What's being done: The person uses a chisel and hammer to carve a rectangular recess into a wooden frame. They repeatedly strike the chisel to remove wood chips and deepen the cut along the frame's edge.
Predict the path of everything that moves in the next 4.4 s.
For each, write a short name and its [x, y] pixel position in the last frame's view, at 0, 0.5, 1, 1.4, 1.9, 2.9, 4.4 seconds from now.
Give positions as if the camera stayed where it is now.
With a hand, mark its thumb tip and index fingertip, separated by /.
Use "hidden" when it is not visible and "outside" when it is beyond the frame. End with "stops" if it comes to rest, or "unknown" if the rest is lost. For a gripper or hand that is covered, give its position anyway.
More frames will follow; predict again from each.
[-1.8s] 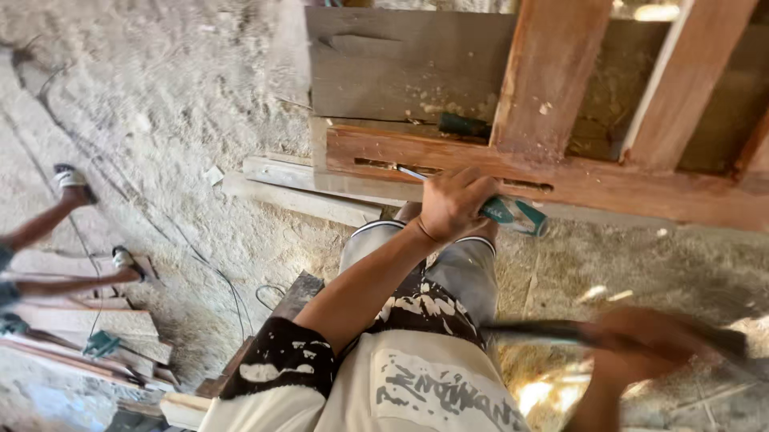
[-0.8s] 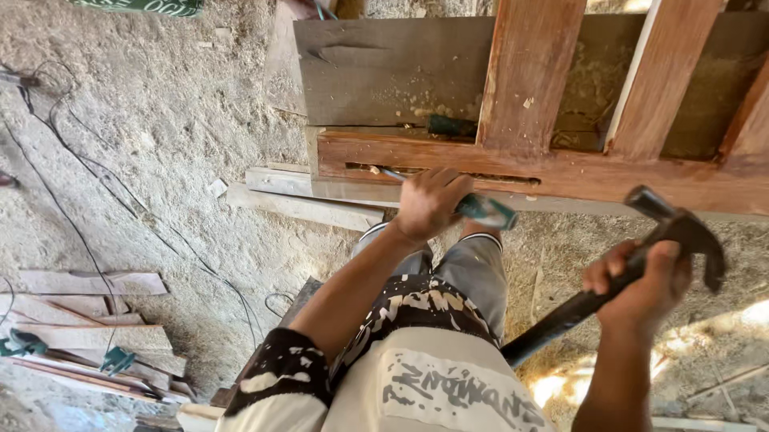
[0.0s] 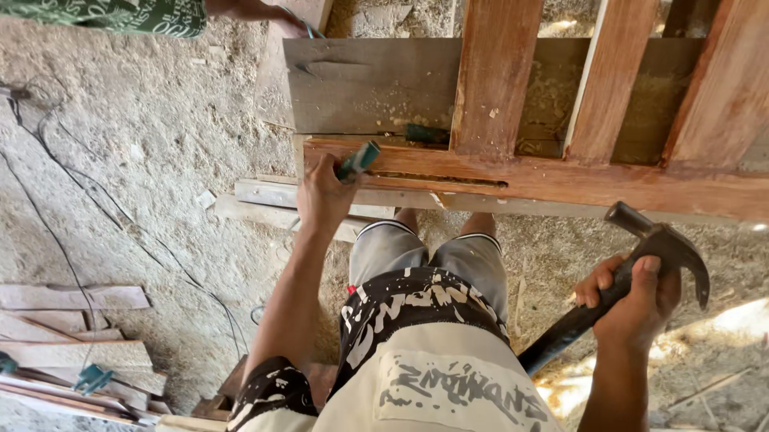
green-handled chisel: [351, 167] [334, 160] [491, 250] [466, 238] [461, 232] [479, 223] [460, 224]
black claw hammer: [619, 286] [635, 298] [640, 314] [641, 327] [643, 336] [578, 317] [557, 308]
left hand: [362, 174]/[342, 172] [348, 167]/[340, 168] [496, 244]/[491, 236] [478, 227]/[468, 224] [476, 228]/[461, 221] [485, 213]/[473, 206] [474, 211]/[458, 206]
right hand: [657, 260]/[629, 268] [673, 270]/[645, 277] [675, 291]/[657, 294] [675, 310]/[660, 312] [660, 330]/[652, 327] [628, 307]/[599, 303] [600, 311]/[563, 304]

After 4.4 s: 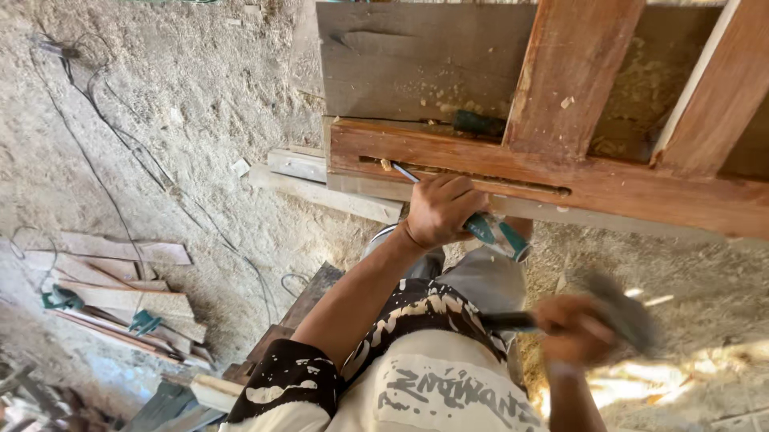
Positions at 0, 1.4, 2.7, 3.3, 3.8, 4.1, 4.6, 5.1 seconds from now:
green-handled chisel: [476, 223] [384, 153] [372, 144] [494, 264] [363, 246] [355, 188] [346, 172] [406, 172]
black claw hammer: [577, 319] [645, 318] outside outside outside outside outside [428, 192]
left hand: [493, 209]/[476, 203] [391, 153]/[375, 139] [385, 156]/[380, 156] [509, 274]/[495, 257] [388, 221]/[378, 229] [375, 186]/[367, 185] [366, 158]/[358, 160] [428, 167]/[413, 164]
right hand: [626, 330]/[585, 314] [684, 301]/[677, 294] [726, 203]/[743, 185] [761, 169]/[753, 188] outside outside [761, 172]/outside [434, 202]/[384, 179]

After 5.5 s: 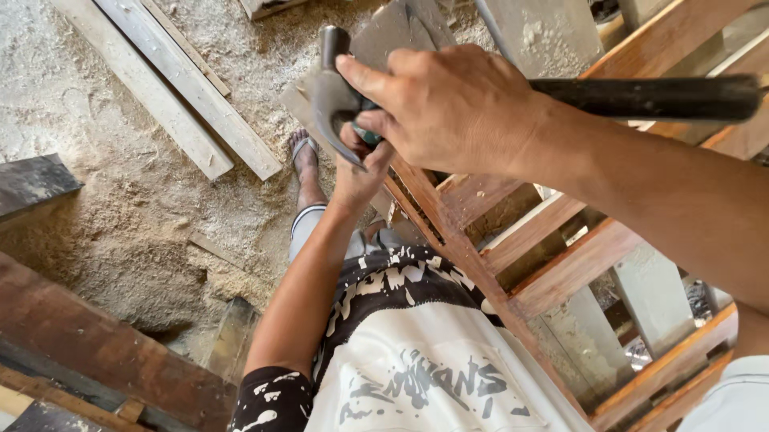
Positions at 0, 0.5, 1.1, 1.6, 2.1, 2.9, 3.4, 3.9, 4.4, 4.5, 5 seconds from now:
green-handled chisel: [367, 134] [359, 119] [356, 118] [388, 164] [384, 148] [377, 144] [367, 131] [428, 221] [427, 182] [389, 174] [353, 161]
black claw hammer: [469, 98] [293, 18] [451, 53] [386, 75] [423, 20] [349, 35] [468, 87] [418, 21] [502, 45] [490, 60] [436, 69]
left hand: [385, 143]/[384, 132] [382, 133]/[379, 125] [384, 135]/[383, 130] [413, 172]/[408, 164] [404, 157]/[405, 148] [401, 158]/[400, 150] [394, 153]/[396, 149] [431, 218]/[432, 210] [443, 184]/[442, 176] [425, 167]/[417, 158] [386, 158]/[382, 151]
right hand: [357, 119]/[340, 47] [344, 59]/[336, 15] [330, 58]/[332, 24] [372, 79]/[371, 54] [430, 45]/outside [345, 64]/[324, 13] [372, 73]/[361, 54] [424, 23]/[406, 37] [493, 57]/[475, 44] [499, 74]/[484, 30] [455, 99]/[454, 30]

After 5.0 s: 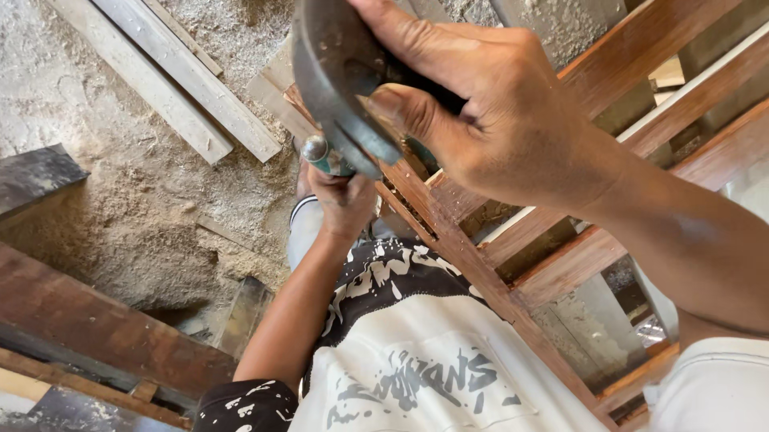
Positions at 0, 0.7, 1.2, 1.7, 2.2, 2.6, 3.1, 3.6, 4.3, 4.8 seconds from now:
green-handled chisel: [330, 161] [346, 147] [349, 156] [337, 145] [344, 146] [348, 155] [340, 140] [348, 156] [431, 221] [292, 172]
black claw hammer: [384, 72] [427, 99] [398, 87] [233, 33] [442, 72] [418, 72] [385, 67] [436, 90] [484, 102] [580, 245]
left hand: [366, 156]/[361, 149] [377, 142]/[373, 139] [379, 148]/[369, 143] [374, 148]/[366, 146] [376, 143]/[370, 141] [379, 147]/[370, 142] [377, 147]/[369, 144] [378, 151]/[379, 142] [447, 207]/[454, 201] [327, 159]/[314, 146]
right hand: [410, 103]/[400, 27] [322, 108]/[301, 50] [294, 87]/[274, 44] [286, 56]/[276, 30] [314, 93]/[311, 59] [290, 77]/[295, 64] [307, 83]/[306, 59] [316, 102]/[323, 93] [486, 110]/[478, 65] [567, 218]/[566, 190]

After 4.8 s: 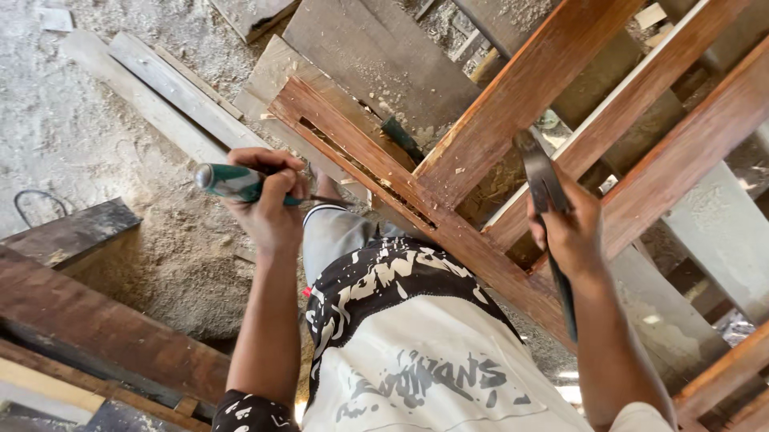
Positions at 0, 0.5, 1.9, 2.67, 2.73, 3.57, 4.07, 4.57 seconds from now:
green-handled chisel: [255, 186] [295, 157] [287, 141] [315, 160] [317, 162] [309, 143] [300, 125] [301, 152]
black claw hammer: [553, 216] [527, 215] [461, 190] [372, 115] [371, 107] [212, 62] [260, 68] [349, 108]
left hand: [286, 170]/[270, 159] [327, 158]/[320, 145] [317, 122]/[313, 137] [351, 135]/[348, 142] [348, 134]/[345, 139] [337, 133]/[334, 142] [332, 126]/[327, 137] [325, 132]/[318, 128]
right hand: [534, 191]/[529, 164] [513, 208]/[508, 175] [447, 191]/[444, 147] [297, 161]/[254, 96] [301, 145]/[256, 88] [242, 114]/[205, 57] [240, 75]/[235, 50] [268, 122]/[255, 82]

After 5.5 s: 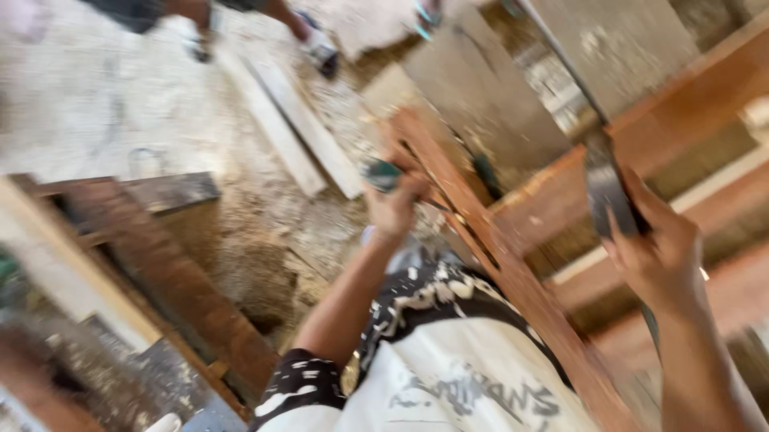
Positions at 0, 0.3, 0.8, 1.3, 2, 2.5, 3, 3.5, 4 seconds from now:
green-handled chisel: [386, 178] [449, 199] [460, 203] [368, 197] [413, 182] [408, 187] [405, 191] [397, 181] [398, 162]
black claw hammer: [621, 210] [575, 220] [571, 268] [591, 272] [527, 222] [483, 189] [417, 132] [321, 91] [475, 145]
left hand: [415, 178]/[409, 175] [461, 212]/[455, 193] [447, 213]/[448, 203] [393, 181]/[392, 194] [444, 180]/[436, 192] [435, 189]/[433, 194] [429, 186]/[425, 189] [425, 175]/[417, 183] [422, 163]/[412, 168]
right hand: [603, 209]/[607, 168] [573, 231]/[581, 201] [569, 258]/[568, 234] [585, 257]/[576, 246] [531, 240]/[526, 189] [394, 217]/[368, 159] [388, 164]/[363, 112] [359, 112]/[336, 78] [386, 154]/[375, 122]

